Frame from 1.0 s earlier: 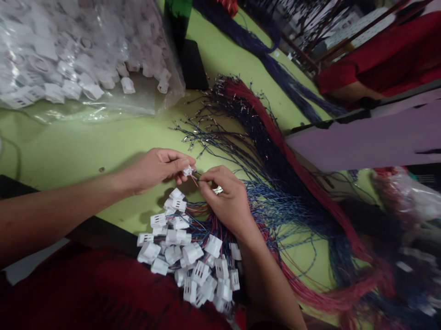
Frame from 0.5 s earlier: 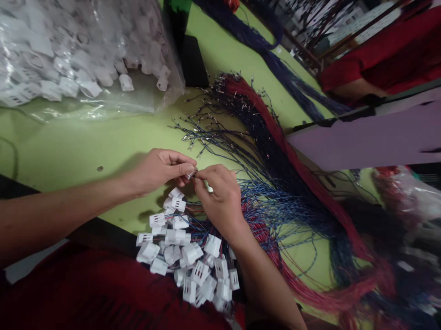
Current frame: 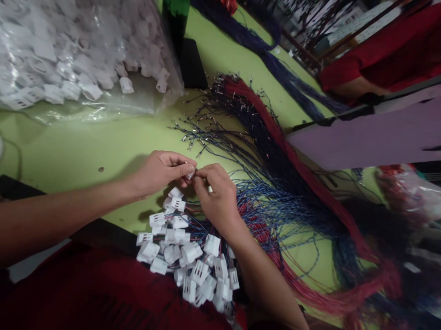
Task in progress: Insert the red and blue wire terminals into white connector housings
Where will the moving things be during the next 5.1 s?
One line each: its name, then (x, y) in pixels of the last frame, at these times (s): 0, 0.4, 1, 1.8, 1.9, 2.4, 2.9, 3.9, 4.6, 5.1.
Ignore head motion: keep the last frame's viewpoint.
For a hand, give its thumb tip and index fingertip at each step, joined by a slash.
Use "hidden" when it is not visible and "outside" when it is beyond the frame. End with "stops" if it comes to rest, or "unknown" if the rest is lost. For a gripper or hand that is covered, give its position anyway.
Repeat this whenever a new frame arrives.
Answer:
bundle of wired white connectors: (195, 249) (195, 249) (195, 249) (195, 249) (195, 249) (195, 249) (191, 245) (196, 252) (190, 243) (185, 243)
left hand: (194, 167)/(196, 167) (194, 169)/(193, 164) (191, 162)/(188, 159) (196, 168)/(189, 169) (195, 167)/(190, 166) (200, 199)/(191, 194) (212, 231)/(206, 219) (225, 227)/(212, 212) (242, 185)/(236, 180) (234, 211)/(206, 202)
right hand: (198, 175)/(193, 180) (200, 173)/(198, 179) (204, 175)/(204, 187) (203, 169)/(201, 179) (227, 159)/(222, 167) (237, 253)/(233, 260) (255, 318)/(245, 295) (290, 294)/(273, 270) (317, 286)/(289, 281) (229, 274)/(219, 273)

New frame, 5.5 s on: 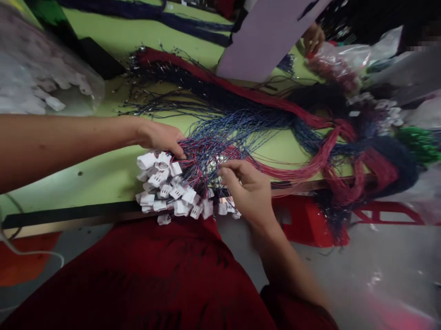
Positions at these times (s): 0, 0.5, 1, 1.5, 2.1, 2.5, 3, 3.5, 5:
bundle of wired white connectors: (176, 183) (163, 176) (168, 180) (166, 181) (173, 185) (180, 197) (191, 210) (213, 158) (219, 147)
right hand: (221, 168)/(213, 166) (177, 173)/(175, 177) (197, 202)/(206, 206) (183, 177)/(181, 181) (242, 196)/(234, 208) (226, 199)/(232, 195) (222, 197)/(223, 204) (254, 108)/(252, 144) unknown

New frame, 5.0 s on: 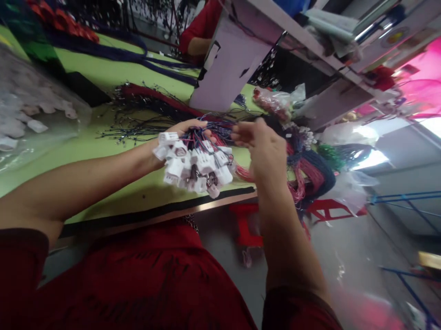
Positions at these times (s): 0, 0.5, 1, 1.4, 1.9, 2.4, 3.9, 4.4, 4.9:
bundle of wired white connectors: (194, 160) (177, 164) (183, 172) (175, 168) (187, 181) (183, 176) (171, 205) (153, 181) (154, 198)
left hand: (203, 125)/(209, 128) (188, 131)/(204, 134) (191, 140)/(212, 142) (187, 142)/(207, 143) (206, 150)/(211, 156) (202, 150)/(204, 150) (207, 195)/(197, 193) (186, 162)/(170, 166) (192, 177)/(187, 180)

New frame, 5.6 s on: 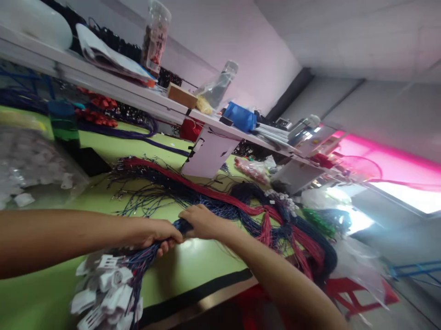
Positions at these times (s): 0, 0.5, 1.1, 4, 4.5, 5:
bundle of wired white connectors: (117, 280) (113, 282) (108, 286) (129, 321) (120, 321) (126, 315)
black tape roll: (226, 121) (225, 115) (173, 227) (190, 240) (187, 260) (196, 299)
right hand: (188, 216)/(185, 214) (225, 118)/(226, 133) (179, 224)/(181, 237) (194, 226)/(193, 233) (175, 247)/(182, 259) (188, 247)/(185, 255)

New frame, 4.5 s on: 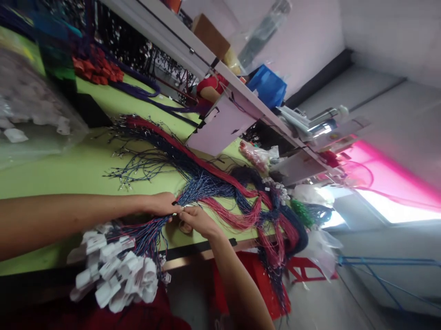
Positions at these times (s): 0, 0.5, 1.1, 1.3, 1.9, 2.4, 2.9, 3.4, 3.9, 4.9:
bundle of wired white connectors: (124, 259) (130, 256) (135, 253) (134, 252) (219, 270) (297, 226) (274, 195) (266, 200) stops
black tape roll: (185, 223) (194, 254) hidden hidden hidden (260, 94) stops
right hand: (176, 210)/(181, 221) (193, 210)/(189, 217) (263, 60)/(260, 64) (257, 91)/(248, 96) (207, 237)/(207, 242) (272, 228)/(270, 227) (265, 199)/(263, 199) (261, 204)/(258, 201) (239, 214)/(234, 214) (196, 166)/(196, 175)

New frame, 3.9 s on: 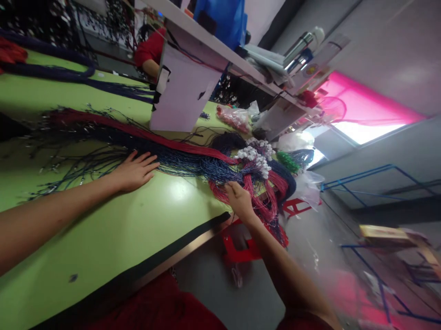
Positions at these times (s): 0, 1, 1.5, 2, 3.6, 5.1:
bundle of wired white connectors: (252, 163) (252, 163) (252, 163) hidden hidden (253, 153)
left hand: (152, 172)/(158, 164) (166, 160)/(166, 170) (132, 154)/(130, 157) (148, 181)/(151, 171) (151, 177)/(153, 169) (150, 177)/(154, 167)
right hand: (225, 186)/(221, 188) (163, 151)/(167, 161) (205, 136)/(204, 139) unknown

